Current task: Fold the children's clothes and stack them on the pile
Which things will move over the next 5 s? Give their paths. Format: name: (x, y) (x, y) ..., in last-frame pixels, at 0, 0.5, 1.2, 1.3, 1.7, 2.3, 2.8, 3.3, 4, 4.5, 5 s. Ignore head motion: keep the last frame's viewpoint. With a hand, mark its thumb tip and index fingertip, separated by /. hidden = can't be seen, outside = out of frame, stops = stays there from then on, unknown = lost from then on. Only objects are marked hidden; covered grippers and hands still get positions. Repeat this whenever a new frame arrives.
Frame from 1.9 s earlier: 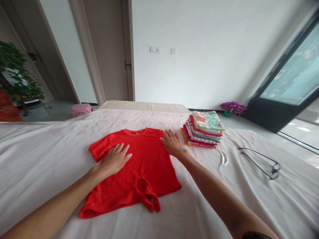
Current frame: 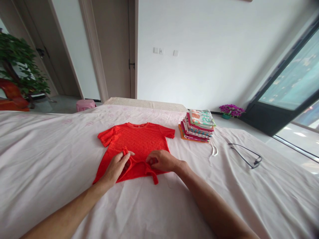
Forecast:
left hand: (130, 153)/(134, 154) (131, 153)/(134, 154) (131, 150)/(132, 148) (130, 149)/(131, 146) (128, 148)/(130, 143) (139, 157)/(141, 152) (142, 170)/(147, 166) (141, 173)/(142, 167) (143, 177)/(147, 174) (143, 172)/(144, 175) (136, 161)/(140, 157)
right hand: (154, 165)/(147, 163) (143, 166)/(143, 163) (139, 170)/(140, 168) (138, 172)/(141, 168) (141, 172)/(136, 172) (149, 167)/(141, 169) (154, 158)/(152, 163) (157, 163)/(152, 164) (160, 166)/(154, 170) (172, 164)/(167, 166) (163, 148)/(158, 147)

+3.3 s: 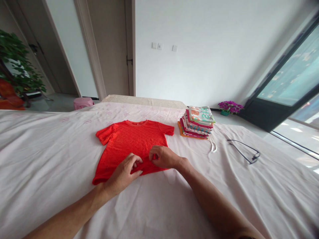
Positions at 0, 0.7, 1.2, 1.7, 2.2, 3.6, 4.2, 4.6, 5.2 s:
left hand: (140, 170)/(142, 164) (143, 174)/(146, 171) (143, 169)/(143, 173) (135, 159)/(139, 155) (131, 162)/(133, 152) (103, 125)/(102, 126) (100, 127)/(99, 126) (129, 127)/(130, 124) (135, 126)/(135, 123)
right hand: (156, 160)/(152, 161) (159, 164)/(153, 167) (172, 161)/(167, 163) (163, 145)/(157, 145) (156, 151)/(157, 141) (150, 134)/(152, 128) stops

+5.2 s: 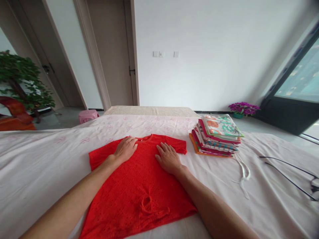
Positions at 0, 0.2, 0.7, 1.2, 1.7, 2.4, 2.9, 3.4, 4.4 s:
left hand: (137, 144)/(138, 140) (144, 147)/(143, 139) (133, 164)/(134, 152) (119, 214)/(130, 190) (134, 219)/(142, 191) (113, 173)/(117, 160) (97, 156)/(91, 156) (114, 145)/(113, 143) (103, 200)/(104, 202)

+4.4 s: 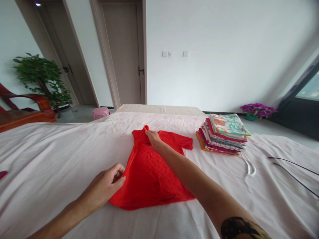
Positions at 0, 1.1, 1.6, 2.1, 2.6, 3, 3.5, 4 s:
red child's T-shirt: (152, 169) (161, 169) (161, 170) (162, 171) (161, 171) (161, 171) (163, 171) (164, 170)
left hand: (124, 177)/(124, 179) (141, 140)/(144, 137) (152, 140)/(149, 133) (152, 142)/(149, 135) (156, 146)/(156, 139) (156, 147)/(156, 139) (161, 159)/(159, 148) (168, 166)/(168, 153)
right hand: (144, 131)/(144, 134) (162, 140)/(162, 140) (162, 144)/(164, 134) (168, 147)/(166, 141) (159, 153)/(157, 151) (159, 151)/(158, 143) (162, 150)/(161, 141) (188, 140)/(191, 138)

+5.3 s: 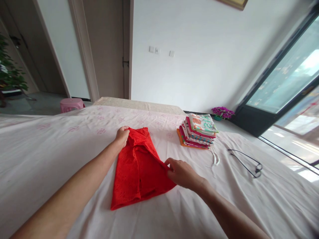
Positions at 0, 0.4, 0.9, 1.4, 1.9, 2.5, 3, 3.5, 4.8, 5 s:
left hand: (131, 132)/(130, 127) (130, 131)/(124, 128) (128, 137)/(120, 128) unknown
right hand: (172, 173)/(166, 168) (144, 182)/(140, 180) (147, 179)/(141, 179) (139, 144)/(140, 135) (138, 139)/(139, 131) (139, 149)/(142, 138) (143, 165)/(143, 150) (143, 167)/(143, 152) (161, 177)/(152, 177) (161, 187)/(150, 186)

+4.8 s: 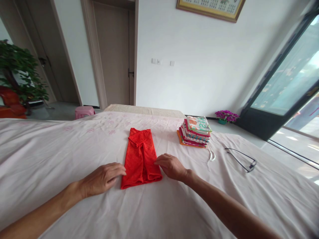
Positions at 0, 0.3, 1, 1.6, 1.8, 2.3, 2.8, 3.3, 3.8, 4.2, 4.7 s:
red child's T-shirt: (141, 157) (142, 156) (142, 146) (141, 145) (142, 144) (141, 147) (140, 146) (139, 139) stops
left hand: (116, 174)/(127, 175) (122, 176)/(132, 175) (136, 147)/(135, 149) (129, 152)/(130, 147) (127, 161)/(134, 153) (127, 155)/(130, 155) (129, 161)/(133, 155) (130, 133)/(130, 137) (132, 130)/(130, 126) (139, 138)/(139, 134) (136, 136)/(137, 134)
right hand: (161, 165)/(154, 165) (161, 171)/(152, 171) (153, 147)/(152, 149) (157, 148)/(157, 144) (155, 159)/(151, 152) (153, 164)/(149, 157) (152, 152)/(150, 150) (151, 132)/(151, 127) (151, 130)/(151, 126) (142, 138)/(141, 135) (145, 137)/(146, 132)

